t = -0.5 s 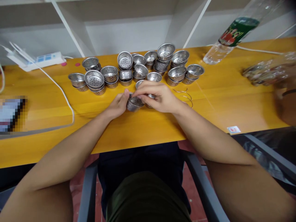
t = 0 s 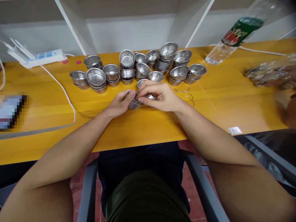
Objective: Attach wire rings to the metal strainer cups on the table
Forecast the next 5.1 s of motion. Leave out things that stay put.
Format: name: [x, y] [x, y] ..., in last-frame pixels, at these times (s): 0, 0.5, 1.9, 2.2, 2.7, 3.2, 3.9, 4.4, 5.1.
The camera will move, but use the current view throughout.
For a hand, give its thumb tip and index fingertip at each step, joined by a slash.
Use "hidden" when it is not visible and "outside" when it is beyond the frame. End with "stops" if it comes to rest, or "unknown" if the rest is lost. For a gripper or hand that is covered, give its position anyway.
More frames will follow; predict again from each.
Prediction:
perforated metal strainer cup: [135, 102] [134, 100] [132, 96] [133, 95] [160, 69] [156, 74] stops
perforated metal strainer cup: [152, 97] [152, 97] [152, 97] [152, 97] [152, 97] [152, 97] [152, 102] [138, 96] [137, 95]
left hand: [134, 90]/[136, 101] [134, 91]/[137, 98] [130, 83]/[137, 88] [128, 85]/[135, 89] [124, 79]/[131, 81] [127, 82]/[131, 84] [143, 112]/[140, 92] [145, 111]/[138, 91] [145, 108]/[135, 90]
right hand: [137, 102]/[138, 102] [136, 103]/[140, 102] [140, 105]/[138, 103] [138, 104]/[136, 103] [154, 80]/[159, 77] [154, 82]/[154, 80] [152, 102]/[154, 97] [153, 84]/[155, 83] [180, 113]/[178, 115]

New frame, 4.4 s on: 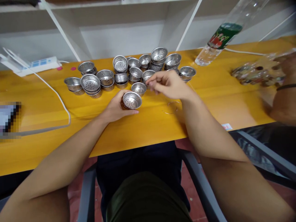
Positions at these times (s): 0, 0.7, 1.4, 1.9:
thin wire ring: [172, 108] [169, 108] [165, 104] [135, 81]
left hand: [140, 114]/[133, 95] [140, 112]/[130, 94] [138, 108]/[129, 94] [136, 107]/[128, 93]
right hand: [146, 88]/[148, 87] [175, 114]/[173, 117] [165, 110]/[170, 109] [128, 82]/[134, 81]

